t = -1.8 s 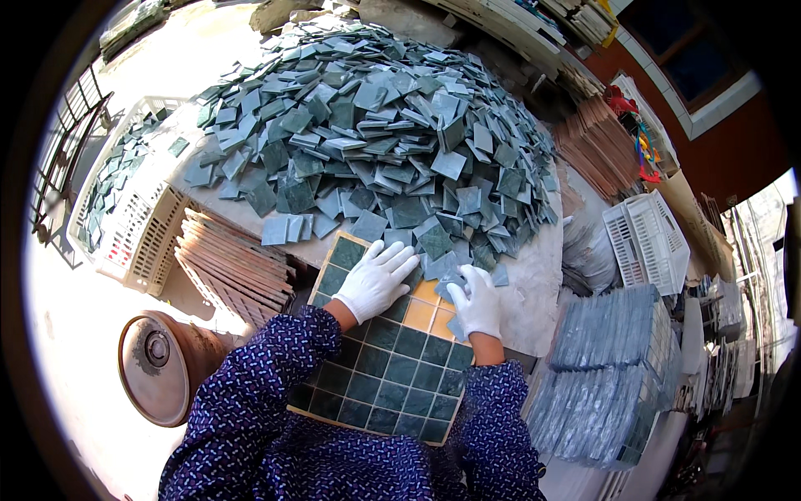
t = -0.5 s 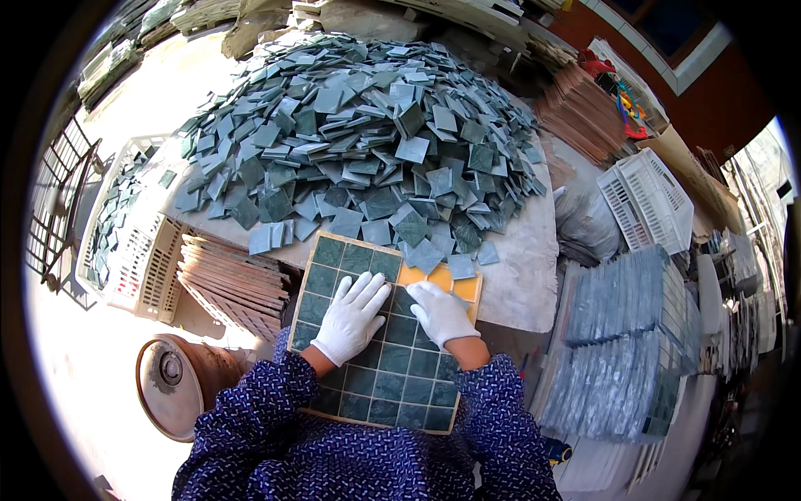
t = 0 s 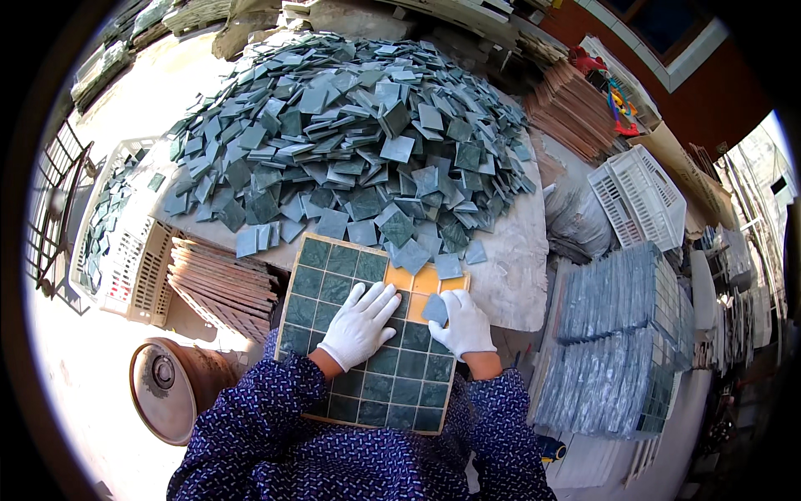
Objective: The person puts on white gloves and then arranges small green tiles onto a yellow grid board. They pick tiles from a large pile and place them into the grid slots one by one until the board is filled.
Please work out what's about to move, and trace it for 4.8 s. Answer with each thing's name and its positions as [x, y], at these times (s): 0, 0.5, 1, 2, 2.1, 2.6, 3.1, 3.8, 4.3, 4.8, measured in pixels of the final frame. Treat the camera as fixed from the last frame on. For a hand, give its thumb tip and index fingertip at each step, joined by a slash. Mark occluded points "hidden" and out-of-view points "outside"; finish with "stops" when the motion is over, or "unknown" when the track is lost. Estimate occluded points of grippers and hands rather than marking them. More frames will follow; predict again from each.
small green tile: [412, 257] [412, 257] [425, 276] [449, 313] stops
small green tile: [448, 266] [448, 266] [457, 262] [451, 285] [453, 286] [455, 290] hidden hidden hidden hidden
small green tile: hidden hidden hidden hidden hidden hidden hidden [416, 276] [403, 279] [384, 269]
left hand: [392, 331]/[397, 296] [393, 306]/[403, 274] [417, 290]/[432, 254] [412, 310]/[418, 281] [393, 315]/[397, 287] [302, 327]/[299, 306] [312, 324]/[311, 309] [316, 325]/[314, 311] [316, 326]/[314, 311] [397, 300]/[400, 283]
right hand: [431, 321]/[441, 296] [422, 306]/[423, 293] [454, 268]/[459, 255] [452, 294]/[460, 270] [451, 293]/[457, 270] [451, 306]/[457, 293] [419, 230]/[430, 202] [418, 285]/[421, 268] [404, 295]/[413, 274] [426, 244]/[442, 239]

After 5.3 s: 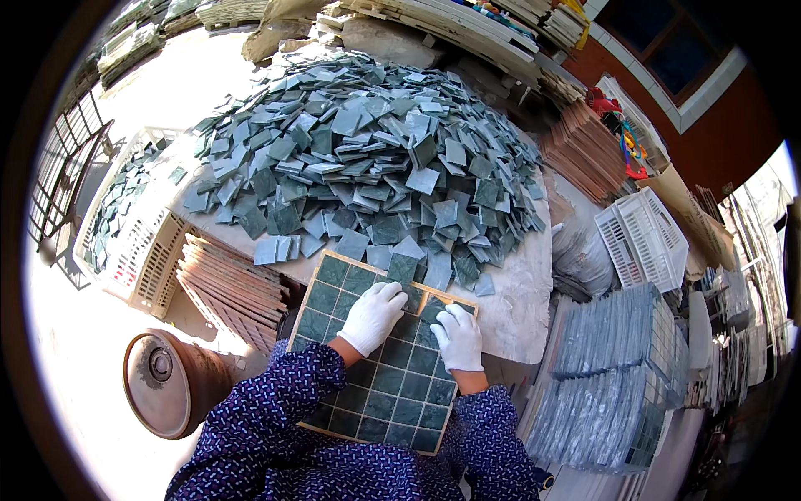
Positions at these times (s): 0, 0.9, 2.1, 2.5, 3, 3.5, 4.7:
small green tile: [402, 268] [402, 267] [405, 252] [405, 252] [405, 252] [405, 252] hidden
left hand: [401, 312]/[405, 297] [422, 353]/[423, 322] [280, 349]/[278, 330] [282, 350]/[278, 331] [279, 355]/[278, 336] [282, 367]/[276, 343] [242, 305]/[236, 314]
right hand: [432, 327]/[440, 316] [402, 280]/[424, 262] [423, 320]/[447, 290] [419, 346]/[432, 314] [328, 423]/[330, 381] [405, 424]/[420, 386] [370, 353]/[376, 320]

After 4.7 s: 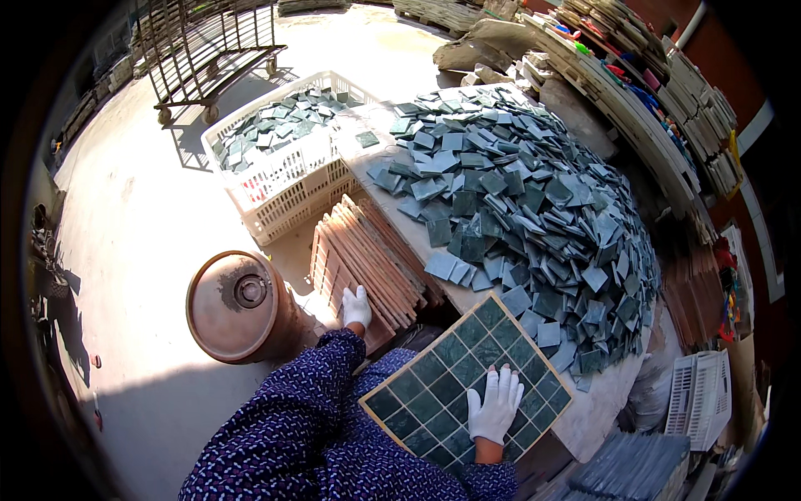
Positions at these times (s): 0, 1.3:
yellow grid board: [467, 386] [497, 435]
brown board with black writing: [344, 288] [442, 283]
left hand: [360, 285]/[345, 287] [276, 349]/[318, 322]
right hand: [469, 392]/[492, 369] [509, 434]/[490, 409]

